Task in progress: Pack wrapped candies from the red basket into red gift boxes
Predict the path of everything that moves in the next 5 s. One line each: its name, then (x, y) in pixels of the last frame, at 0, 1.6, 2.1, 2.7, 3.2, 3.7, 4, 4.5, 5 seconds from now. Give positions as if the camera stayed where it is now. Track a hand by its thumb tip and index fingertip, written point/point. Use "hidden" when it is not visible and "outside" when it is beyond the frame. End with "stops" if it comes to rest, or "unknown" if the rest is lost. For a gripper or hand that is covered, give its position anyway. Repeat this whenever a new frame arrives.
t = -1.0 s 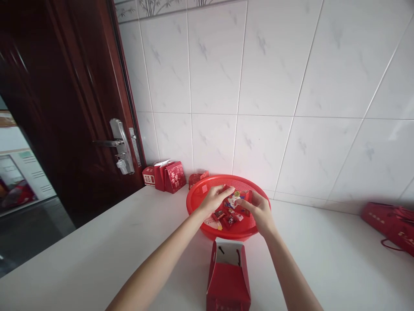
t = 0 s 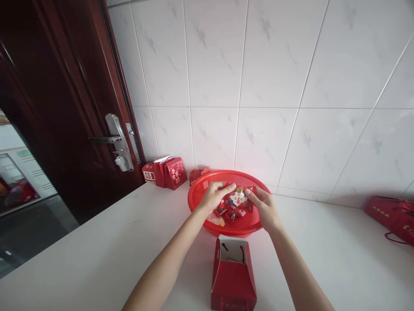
left hand: (238, 184)/(234, 193) (244, 199)/(242, 195) (243, 197)/(239, 193) (243, 196)/(240, 192) (242, 193)/(239, 187) (242, 196)/(241, 190) (243, 197)/(241, 191) (241, 190)/(242, 191) (240, 187)/(242, 190)
right hand: (245, 189)/(247, 199) (255, 183)/(257, 198) (251, 185)/(248, 195) (250, 186)/(247, 195) (245, 191)/(242, 194) (241, 195)/(240, 188) (242, 193)/(240, 194) (244, 193)/(242, 189) (248, 189)/(246, 190)

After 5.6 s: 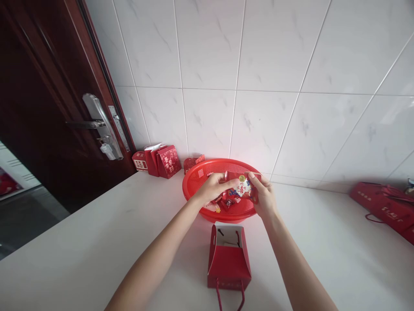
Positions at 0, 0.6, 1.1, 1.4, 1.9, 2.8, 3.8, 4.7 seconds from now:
large red snack packet with white and yellow graphic: (242, 186) (240, 174) (240, 174) (241, 173) (239, 174) (238, 174) (238, 174) (243, 173)
left hand: (240, 181)/(235, 184) (239, 183)/(232, 183) (239, 185)/(235, 182) (232, 171)/(228, 178) (232, 171)/(227, 178) (230, 170)/(230, 175) (230, 170)/(227, 180) (234, 176)/(233, 176)

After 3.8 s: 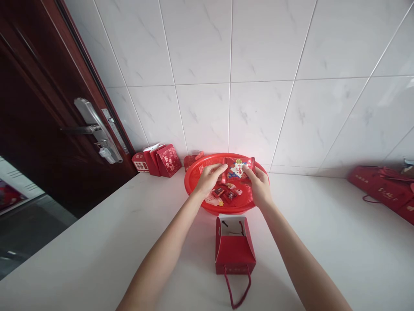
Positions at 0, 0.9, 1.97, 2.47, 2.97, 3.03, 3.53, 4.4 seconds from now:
large red snack packet with white and yellow graphic: (238, 168) (242, 167) (244, 167) (243, 167) (243, 167) (243, 167) (243, 167) (220, 197)
small dark red wrapped candy: hidden hidden hidden hidden (224, 193) (224, 193) (221, 187) (231, 166)
left hand: (230, 165)/(227, 174) (234, 170)/(233, 170) (217, 202)/(215, 194) (218, 197)/(215, 189) (217, 183)/(218, 183) (217, 184)/(220, 185) (220, 190)/(220, 188) (233, 172)/(240, 166)
right hand: (243, 164)/(241, 171) (245, 164)/(245, 167) (247, 164)/(248, 167) (245, 165)/(247, 166) (246, 165)/(247, 167) (245, 165)/(247, 167) (246, 165)/(247, 167) (237, 166)/(237, 174)

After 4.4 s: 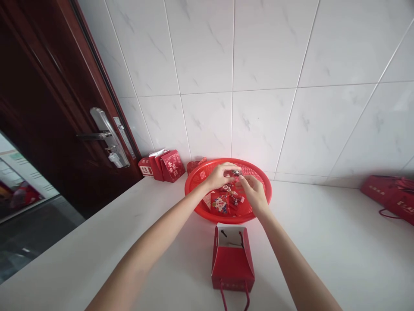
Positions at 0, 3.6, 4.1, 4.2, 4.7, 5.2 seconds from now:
small dark red wrapped candy: (233, 173) (260, 172) stops
right hand: (238, 173)/(238, 181) (260, 172)/(264, 180) stops

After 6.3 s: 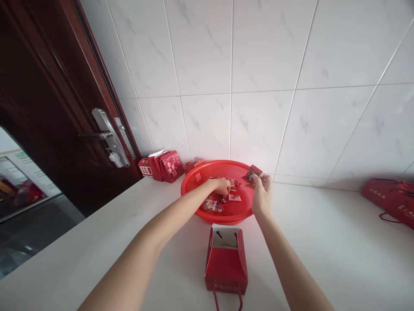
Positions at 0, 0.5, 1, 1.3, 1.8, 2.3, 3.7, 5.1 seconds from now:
small dark red wrapped candy: (254, 175) (253, 175) (247, 177) (242, 179) stops
red candy with round white label: (232, 185) (231, 183) (229, 174) (226, 175) (225, 173) (227, 179) (231, 178) (225, 170)
left hand: (225, 197)/(228, 195) (231, 185)/(232, 183) (232, 177)/(231, 164) (233, 179)/(232, 166) (232, 178)/(229, 166) (235, 183)/(232, 172) (234, 181)/(234, 173) (226, 171)/(224, 165)
right hand: (253, 174)/(258, 179) (253, 174)/(258, 179) (247, 173)/(250, 174) (241, 176)/(244, 172) (237, 178)/(235, 174) (234, 176)/(235, 182) (237, 174)/(237, 181) (238, 182)/(239, 174)

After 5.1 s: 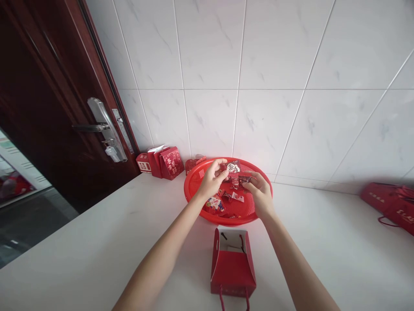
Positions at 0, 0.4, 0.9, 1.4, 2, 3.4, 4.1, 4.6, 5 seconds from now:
red candy with round white label: (232, 169) (236, 173) (237, 176) (232, 175) (232, 178) (230, 172) stops
left hand: (231, 170)/(228, 164) (234, 175)/(236, 168) (236, 180)/(236, 170) (231, 176)/(232, 170) (231, 177)/(230, 166) (237, 175)/(232, 168) stops
right hand: (243, 182)/(244, 174) (240, 179)/(243, 175) (238, 179)/(238, 180) (243, 178)/(245, 182) (235, 182)/(238, 188) stops

